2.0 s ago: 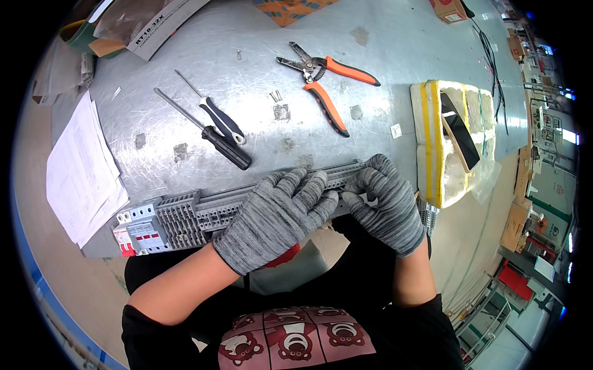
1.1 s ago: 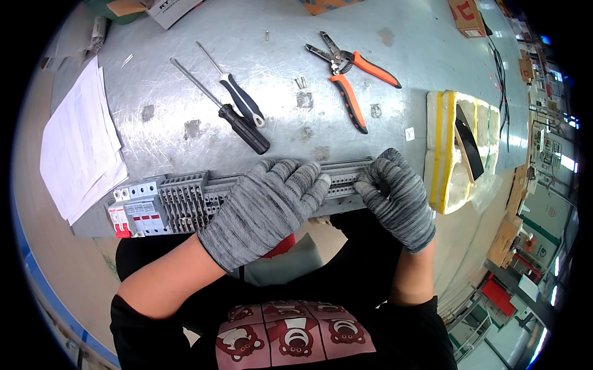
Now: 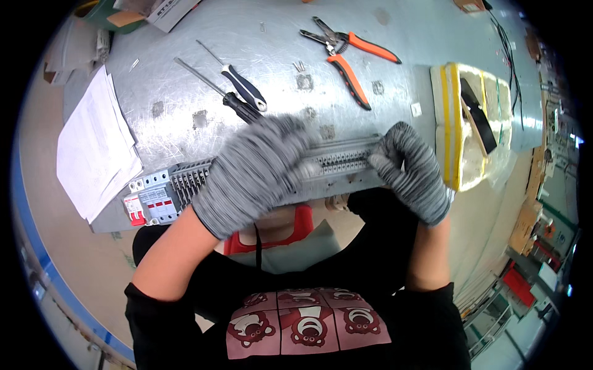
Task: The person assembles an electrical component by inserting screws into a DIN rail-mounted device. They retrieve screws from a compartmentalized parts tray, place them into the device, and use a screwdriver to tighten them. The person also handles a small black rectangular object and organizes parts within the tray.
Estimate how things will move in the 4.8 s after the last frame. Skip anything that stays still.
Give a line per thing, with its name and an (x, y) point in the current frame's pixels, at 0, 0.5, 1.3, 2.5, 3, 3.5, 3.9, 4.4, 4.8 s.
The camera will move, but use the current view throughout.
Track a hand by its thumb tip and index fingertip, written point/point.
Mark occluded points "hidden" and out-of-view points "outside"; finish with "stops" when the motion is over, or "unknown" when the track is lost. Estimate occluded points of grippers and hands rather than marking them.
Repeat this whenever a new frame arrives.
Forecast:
few small silver screws: (299, 67) hidden hidden (369, 130) (368, 133) (416, 139) (401, 129) (382, 117) hidden
left hand: (309, 167)/(310, 138) (287, 70)/(287, 58) (292, 70)/(293, 56) (364, 137)/(362, 126) (358, 142)/(353, 130) (344, 157)/(341, 141) (378, 161)/(375, 139) (260, 31)/(258, 20) (264, 39)/(257, 25)
right hand: (372, 158)/(383, 154) (374, 154)/(389, 155) (398, 144)/(394, 146) (389, 143)/(376, 124) (392, 147)/(389, 135) (423, 149)/(417, 139) (397, 156)/(383, 139) (426, 117)/(391, 92) (417, 110)/(392, 82)

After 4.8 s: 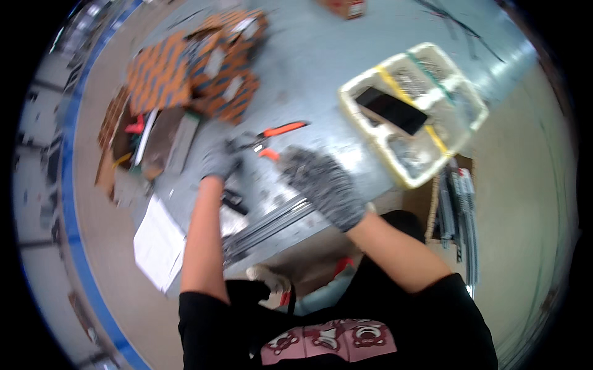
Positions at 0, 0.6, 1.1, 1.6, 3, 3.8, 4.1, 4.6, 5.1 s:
smartphone in beige case: (392, 111) (392, 111) (396, 122) (353, 63) (367, 71) (344, 73) (347, 76) (342, 77) (336, 83)
left hand: (237, 155)/(230, 147) (333, 136)/(334, 113) (388, 144)/(419, 103) (377, 66)/(345, 32) (393, 81)/(363, 41) (358, 92)/(349, 50) (358, 96)/(353, 63) (355, 91)/(342, 65) (334, 92)/(323, 79)
right hand: (321, 154)/(294, 149) (346, 147)/(332, 146) (422, 153)/(411, 149) (463, 138)/(446, 117) (465, 74)/(459, 64) (414, 84)/(409, 81) (404, 84)/(395, 75) (410, 80)/(399, 75) (415, 72)/(406, 67)

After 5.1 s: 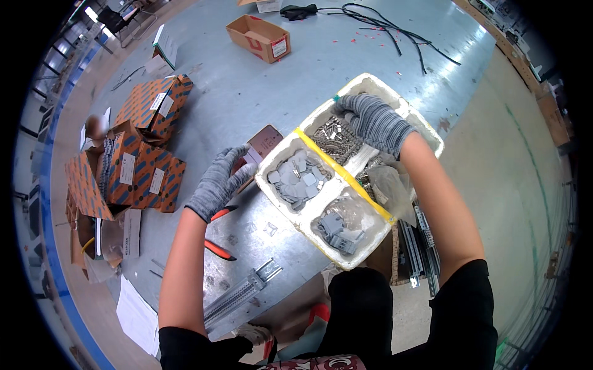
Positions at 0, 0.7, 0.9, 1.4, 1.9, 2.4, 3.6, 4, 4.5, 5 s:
handful of screws with metal jumper strip: hidden hidden hidden hidden (342, 117) (261, 199) (229, 240) (256, 228) (254, 226) (250, 230)
left hand: (253, 168)/(244, 150) (252, 221)/(245, 191) (249, 228)/(241, 199) (251, 245)/(242, 217) (269, 164)/(292, 148) (231, 177)/(250, 149) (199, 233)/(209, 192) (172, 247)/(188, 201) (172, 242)/(172, 203) (227, 240)/(222, 230)
right hand: (346, 119)/(336, 114) (332, 132)/(334, 127) (331, 137)/(329, 129) (338, 150)/(327, 135) (342, 124)/(339, 118) (279, 176)/(265, 163) (264, 218)/(255, 193) (271, 215)/(247, 192) (272, 208)/(248, 186) (280, 202)/(236, 181)

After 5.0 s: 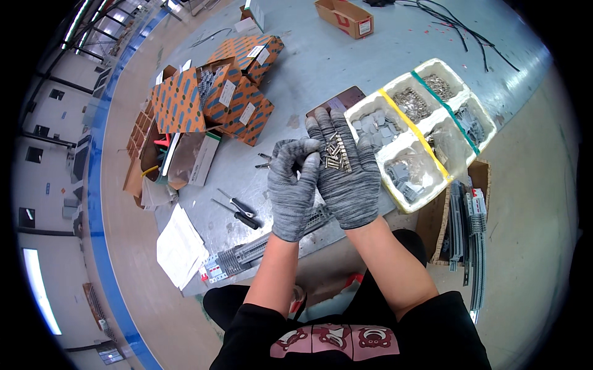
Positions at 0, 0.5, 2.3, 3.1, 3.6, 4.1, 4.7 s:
left hand: (315, 157)/(314, 147) (335, 157)/(328, 145) (293, 152)/(291, 144) (299, 234)/(294, 225) (297, 230)/(294, 221) stops
right hand: (366, 135)/(334, 111) (353, 138)/(324, 118) (349, 139)/(318, 122) (360, 136)/(328, 119) (370, 135)/(336, 121) (368, 137)/(334, 121) (367, 131)/(327, 117)

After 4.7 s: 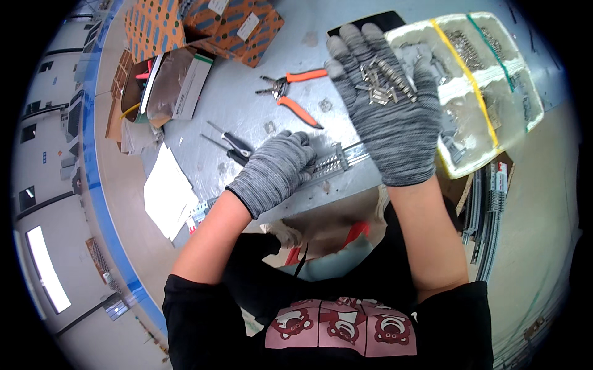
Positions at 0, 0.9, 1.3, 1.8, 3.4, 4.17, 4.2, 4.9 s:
handful of screws with metal jumper strip: (386, 83) (364, 89) (385, 83) (382, 84) hidden (379, 82) (378, 82) (373, 87)
left hand: (307, 171)/(305, 160) (338, 112)/(334, 96) (282, 134)/(288, 126) (311, 183)/(304, 170) (310, 187)/(301, 162) (310, 177)/(309, 144) (311, 174)/(308, 144) (342, 90)/(340, 73)
right hand: (423, 61)/(366, 31) (407, 65)/(344, 36) (415, 62)/(363, 29) (419, 60)/(361, 24) unknown

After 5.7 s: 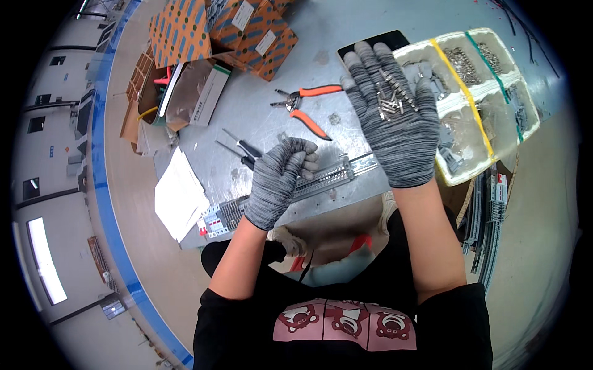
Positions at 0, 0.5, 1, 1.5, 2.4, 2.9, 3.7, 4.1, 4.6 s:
handful of screws with metal jumper strip: (394, 96) (386, 99) (391, 97) (398, 95) (398, 103) (371, 109) (380, 103) (378, 106) (374, 109)
left hand: (303, 154)/(311, 148) (299, 168)/(300, 168) (304, 163)/(299, 157) (315, 185)/(313, 175) (321, 186)/(318, 170) (318, 159)/(311, 148) (355, 115)/(357, 97) (359, 120)/(355, 105) (355, 125)/(350, 106)
right hand: (423, 77)/(376, 47) (417, 78)/(367, 49) (423, 78)/(374, 49) (432, 84)/(386, 50) (425, 84)/(377, 54) (402, 84)/(354, 59) (418, 82)/(366, 53) (410, 81)/(356, 59) (400, 82)/(348, 63)

